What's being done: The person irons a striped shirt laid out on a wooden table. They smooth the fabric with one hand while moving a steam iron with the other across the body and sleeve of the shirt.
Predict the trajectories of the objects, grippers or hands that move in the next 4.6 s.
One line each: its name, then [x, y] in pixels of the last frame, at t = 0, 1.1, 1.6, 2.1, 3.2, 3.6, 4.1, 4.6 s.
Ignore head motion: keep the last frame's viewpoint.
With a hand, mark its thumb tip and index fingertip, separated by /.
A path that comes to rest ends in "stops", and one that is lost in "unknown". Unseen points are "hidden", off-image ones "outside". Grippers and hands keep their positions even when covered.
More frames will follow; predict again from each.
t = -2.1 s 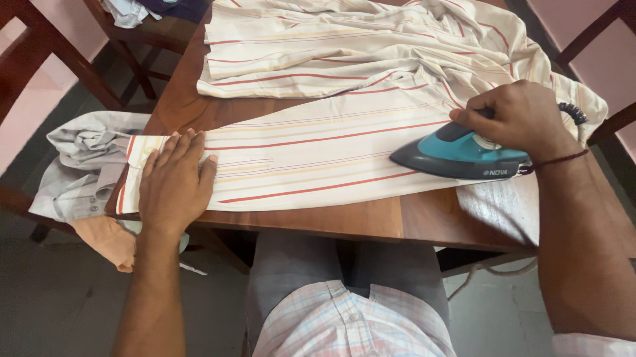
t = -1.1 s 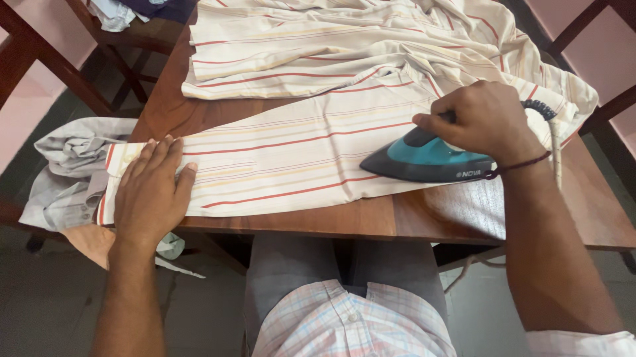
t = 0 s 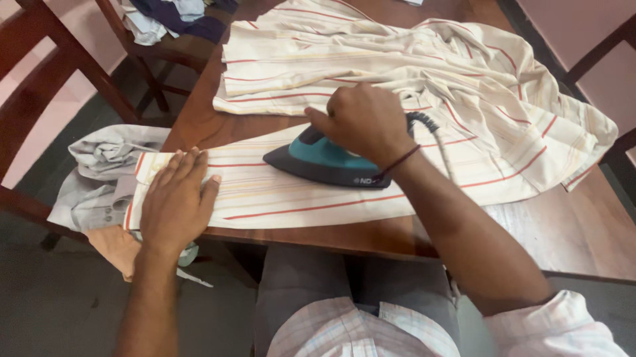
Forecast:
teal and black steam iron: [328, 159] [389, 140] [425, 136] [425, 138] [427, 143] [440, 163] [438, 154] [441, 154]
right hand: [308, 110]/[342, 125] [379, 92]/[407, 105] [423, 86]/[452, 104] [423, 88]/[449, 107] [423, 94]/[451, 113] [428, 122]/[447, 134] [433, 109]/[457, 125] [434, 112]/[452, 125]

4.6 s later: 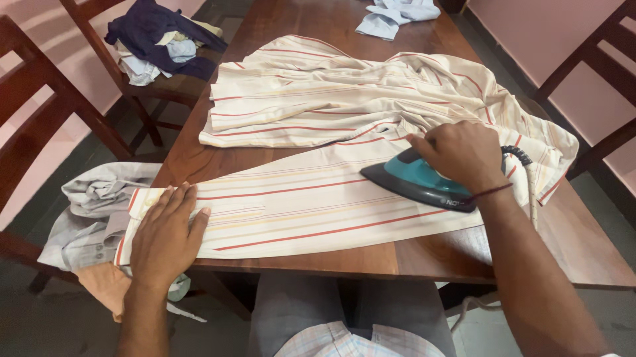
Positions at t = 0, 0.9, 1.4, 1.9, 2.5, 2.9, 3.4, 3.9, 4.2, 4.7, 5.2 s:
teal and black steam iron: [420, 177] [427, 168] [327, 200] [367, 178] [414, 162] [410, 165] [318, 206] [359, 182] [392, 170] [418, 164] [373, 182]
right hand: [410, 138]/[428, 149] [419, 115]/[446, 137] [304, 156]/[341, 168] [351, 133]/[382, 145] [404, 116]/[434, 129] [402, 117]/[432, 130] [299, 163]/[337, 175] [343, 137]/[374, 148] [381, 124]/[410, 137] [408, 117]/[438, 130] [361, 134]/[394, 153]

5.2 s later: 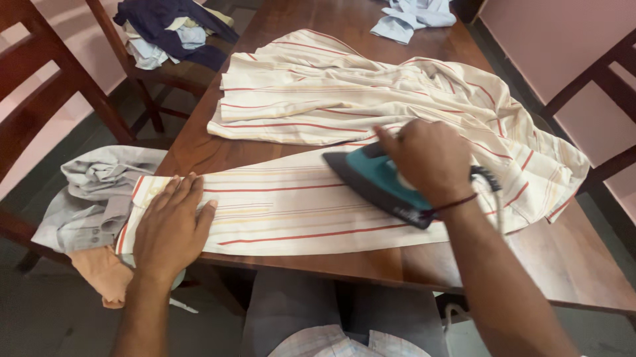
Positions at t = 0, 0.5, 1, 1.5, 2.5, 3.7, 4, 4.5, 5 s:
teal and black steam iron: [383, 181] [335, 198] [388, 174] [425, 173] [437, 169] [376, 186] [324, 201] [323, 186] [329, 192]
right hand: [374, 133]/[405, 154] [318, 153]/[352, 167] [377, 128]/[405, 143] [414, 128]/[445, 145] [435, 124]/[462, 141] [366, 128]/[398, 155] [303, 156]/[343, 170] [298, 144]/[334, 153] [318, 171]/[310, 154]

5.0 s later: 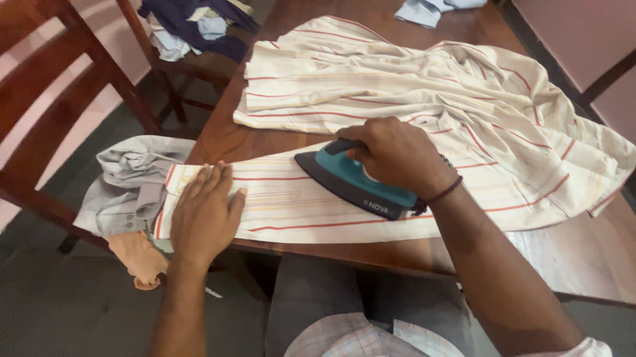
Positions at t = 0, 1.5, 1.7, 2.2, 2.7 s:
teal and black steam iron: [358, 177] [428, 172] [445, 172] [485, 169] [410, 175]
right hand: [348, 155]/[339, 138] [427, 141]/[424, 127] [444, 139]/[443, 127] [490, 134]/[491, 120] [412, 149]/[401, 134]

